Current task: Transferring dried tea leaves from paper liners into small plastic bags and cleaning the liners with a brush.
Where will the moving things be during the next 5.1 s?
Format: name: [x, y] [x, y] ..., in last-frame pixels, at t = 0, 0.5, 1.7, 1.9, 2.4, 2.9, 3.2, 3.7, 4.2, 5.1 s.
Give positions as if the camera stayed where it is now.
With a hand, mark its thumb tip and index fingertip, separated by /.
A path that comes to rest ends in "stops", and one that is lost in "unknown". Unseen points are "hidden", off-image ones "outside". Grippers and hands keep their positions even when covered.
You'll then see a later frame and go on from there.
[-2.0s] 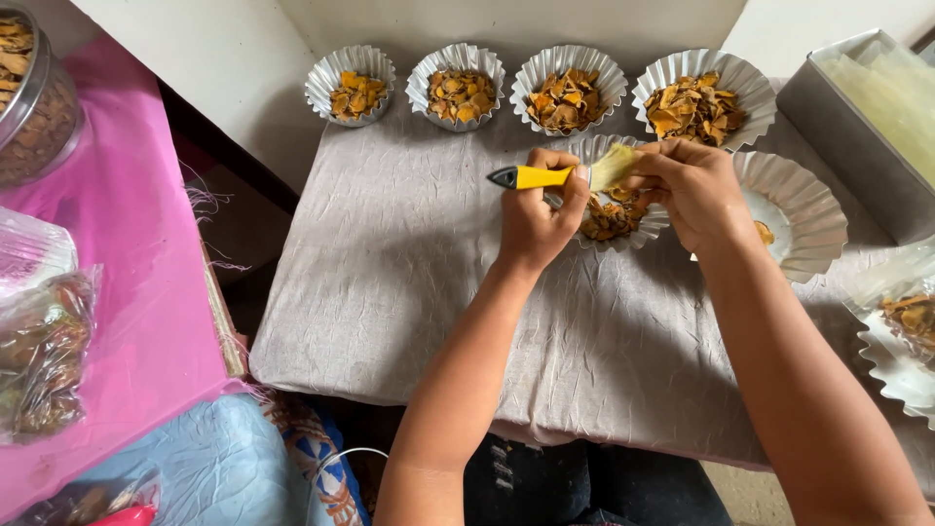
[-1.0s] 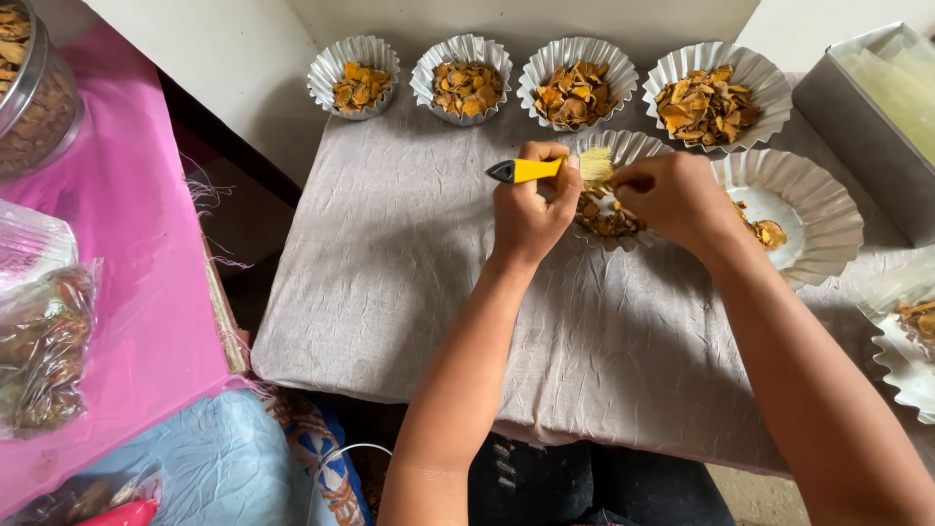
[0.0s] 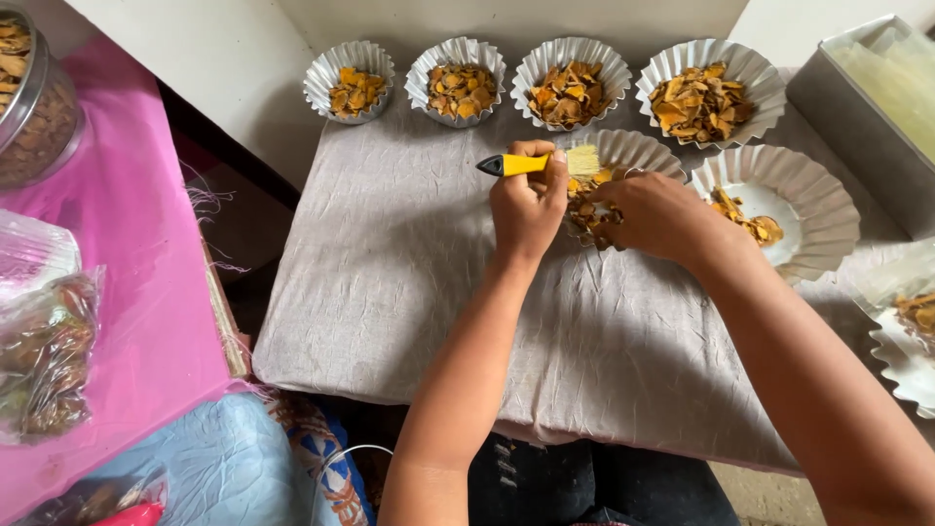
yellow-handled brush: [538, 162] [530, 162] [533, 159] [534, 159] [544, 164] [532, 160] [518, 157] [517, 162] [533, 161] [530, 155]
left hand: [556, 158]/[552, 156] [551, 154]/[547, 150] [552, 154]/[550, 154] [551, 156]/[551, 156] [566, 158]/[562, 155] [554, 155]/[551, 150] [534, 152]/[532, 150] [537, 150]/[535, 146] [556, 156]/[553, 151] [550, 148]/[545, 145]
right hand: [604, 228]/[586, 205] [611, 176]/[612, 163] [619, 215]/[626, 209] [621, 223]/[623, 216] [627, 165]/[626, 148] [716, 187]/[724, 177] [589, 223]/[570, 193] [613, 182]/[610, 170] [694, 153]/[679, 143] [616, 208]/[623, 208]

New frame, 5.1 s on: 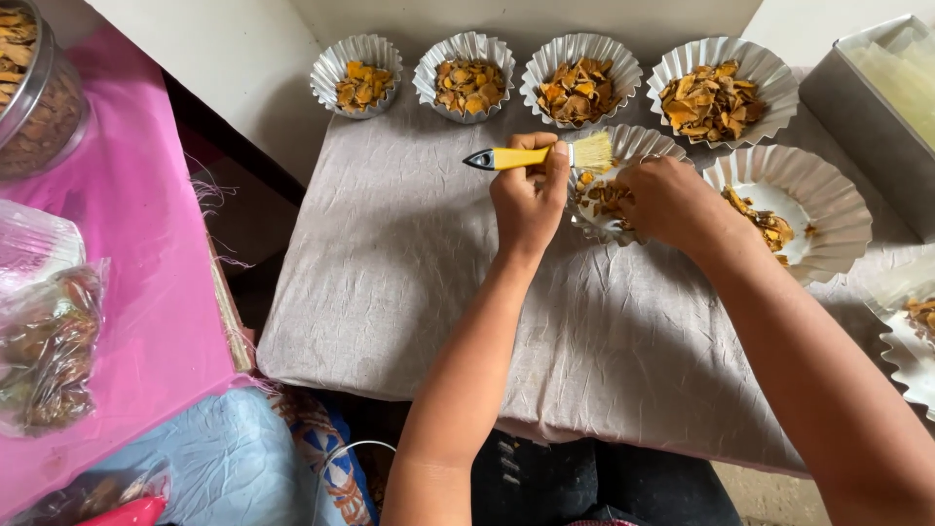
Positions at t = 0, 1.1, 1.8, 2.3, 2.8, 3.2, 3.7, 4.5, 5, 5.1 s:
left hand: [558, 148]/[552, 145] [560, 149]/[556, 145] [568, 156]/[564, 154] [561, 154]/[558, 151] [558, 150]/[554, 146] [566, 149]/[561, 143] [573, 155]/[569, 154] [555, 150]/[550, 146] [565, 153]/[562, 151] [572, 158]/[570, 160]
right hand: [622, 209]/[628, 209] [631, 164]/[627, 157] [763, 186]/[741, 196] [608, 231]/[609, 201] [617, 184]/[619, 173] [642, 143]/[640, 144] [746, 200]/[744, 199] [601, 190]/[600, 182] [629, 157]/[626, 153] [652, 153]/[647, 153]

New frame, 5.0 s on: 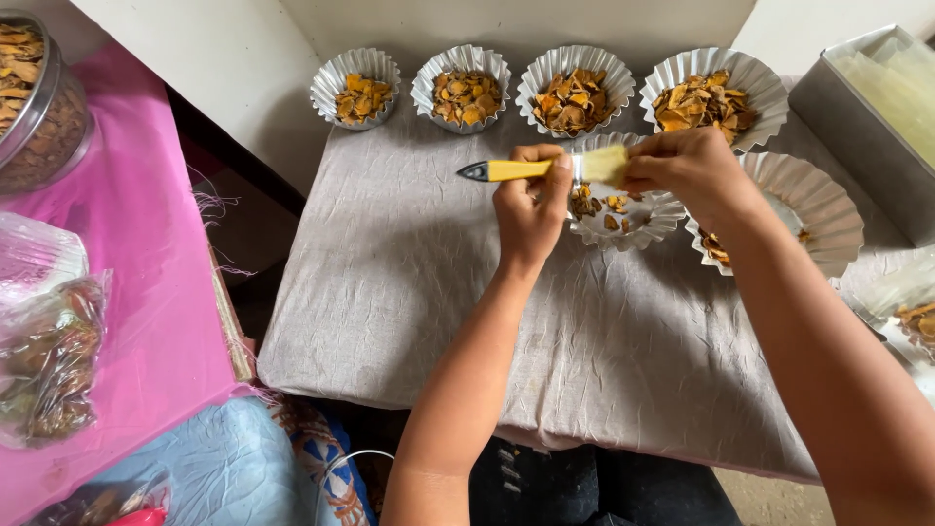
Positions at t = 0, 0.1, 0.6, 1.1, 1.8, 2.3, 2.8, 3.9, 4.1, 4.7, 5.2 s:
yellow-handled brush: [542, 168] [552, 172] [539, 168] [532, 165] [532, 166] [552, 174] [574, 183] [535, 168] stops
left hand: [565, 162]/[562, 161] [571, 168]/[569, 169] [558, 163]/[556, 159] [550, 156]/[545, 152] [551, 158]/[544, 152] [574, 168]/[571, 160] [597, 183]/[595, 181] [554, 158]/[548, 152] [554, 157]/[548, 149] [554, 154]/[547, 149] [552, 154]/[555, 152]
right hand: [628, 166]/[625, 162] [650, 162]/[645, 162] [720, 181]/[717, 174] [610, 189]/[605, 172] [597, 193]/[600, 181] [640, 161]/[638, 152] [761, 193]/[740, 180] [593, 214]/[599, 181] [595, 226]/[598, 190] [601, 198]/[599, 187] [641, 158]/[641, 151]

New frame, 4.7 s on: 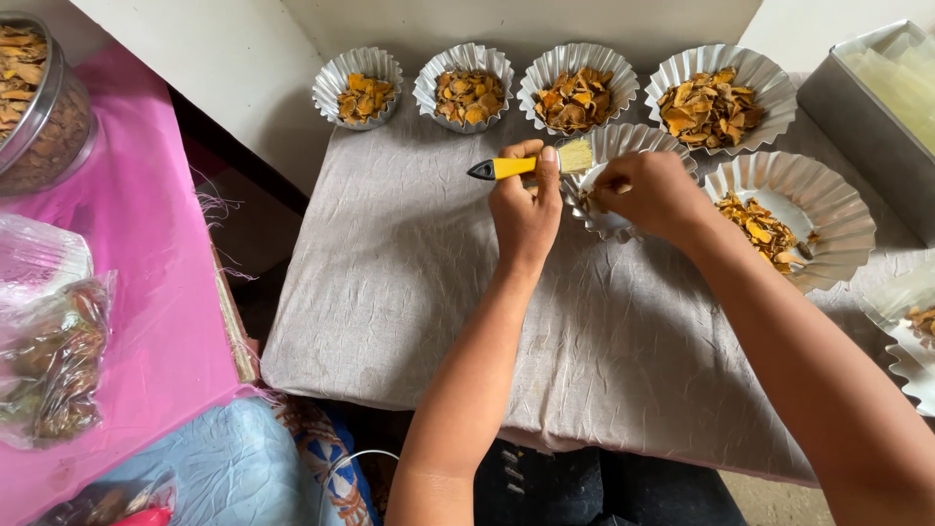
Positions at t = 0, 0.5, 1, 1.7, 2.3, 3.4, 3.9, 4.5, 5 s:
right hand: [599, 196]/[598, 184] [639, 155]/[639, 148] [770, 189]/[762, 178] [623, 215]/[611, 196] [594, 214]/[591, 198] [581, 214]/[583, 208] [639, 141]/[639, 136] [720, 178]/[701, 166] [599, 213]/[586, 206]

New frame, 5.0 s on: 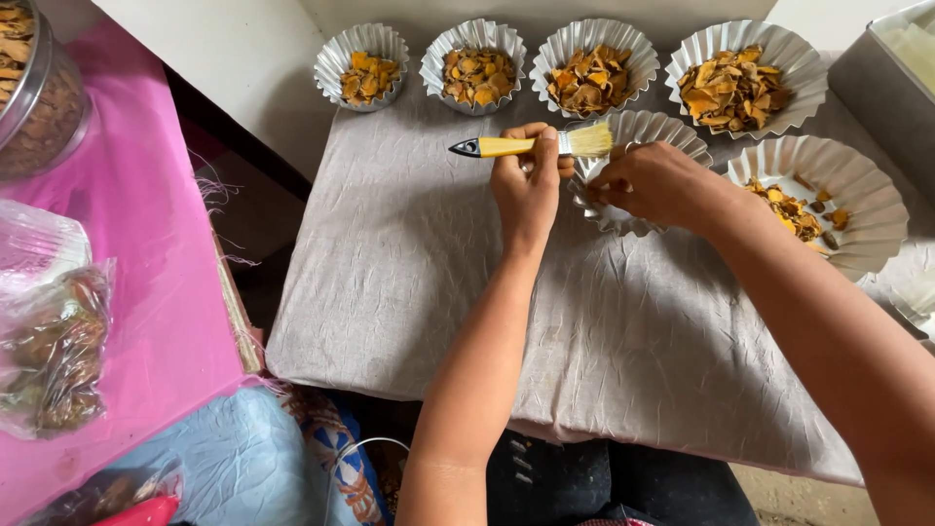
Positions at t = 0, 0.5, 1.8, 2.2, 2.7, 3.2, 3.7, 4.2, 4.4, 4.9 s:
yellow-handled brush: [530, 145] [524, 147] [487, 155] [580, 200] [447, 199] [362, 189] [431, 153] [436, 147] stops
medium fluted metal tin: [637, 172] [637, 172] [637, 172] [624, 184] [503, 202] [428, 180] [434, 188] [436, 172] stops
large fluted metal tin: [811, 207] [811, 207] [811, 207] [811, 207] [737, 222] [663, 196] [650, 174] [657, 160] stops
left hand: [549, 132]/[548, 132] [540, 131]/[539, 128] [490, 134]/[521, 147] [580, 216]/[573, 218] [456, 213]/[461, 232] [373, 197]/[357, 164] [433, 180]/[416, 142] [509, 193]/[498, 164] [515, 200]/[506, 176] [518, 205]/[509, 182]
right hand: [611, 201]/[597, 194] [594, 207]/[586, 201] [811, 197]/[806, 153] [760, 229]/[767, 198] [672, 297]/[669, 263] [646, 285]/[629, 261] [626, 289]/[630, 233] outside outside outside

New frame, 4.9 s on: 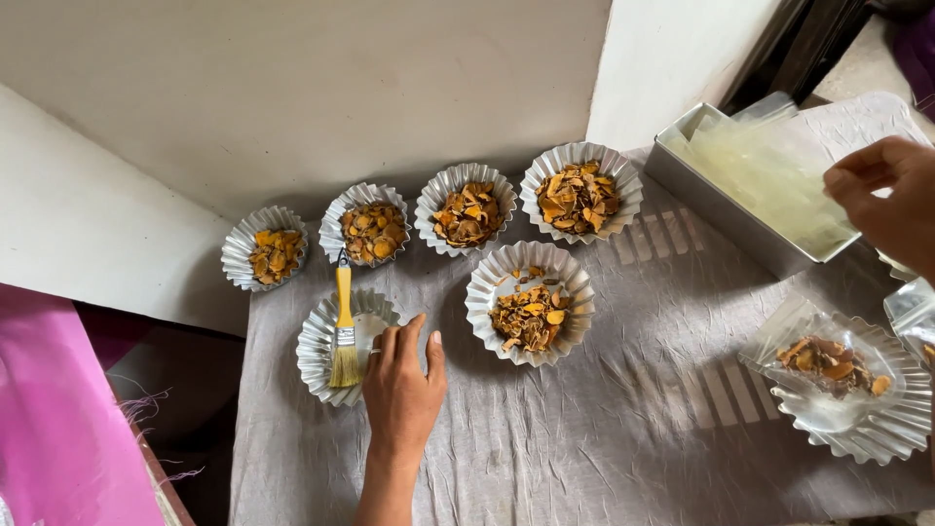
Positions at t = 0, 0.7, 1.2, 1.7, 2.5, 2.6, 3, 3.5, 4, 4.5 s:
small clear plastic bag: [796, 168] [622, 293] [597, 295] [598, 299] [602, 317] [600, 315] [595, 308] [590, 276] [577, 284] [574, 287]
left hand: [436, 337]/[423, 318] [562, 330]/[542, 262] [590, 316]/[560, 261] [584, 330]/[587, 299] [598, 322]/[604, 351] [581, 308]/[582, 357] [586, 329]/[588, 337] [518, 365]/[509, 344] [514, 332]/[513, 301] [511, 313]/[513, 296]
right hand: [830, 172]/[839, 173] [682, 299]/[671, 297] [590, 325]/[610, 237] [581, 329]/[605, 245] [579, 322]/[596, 279] [575, 320]/[593, 285] [579, 320]/[591, 271] [579, 304]/[583, 222] [560, 314]/[564, 239] [562, 316]/[562, 244]

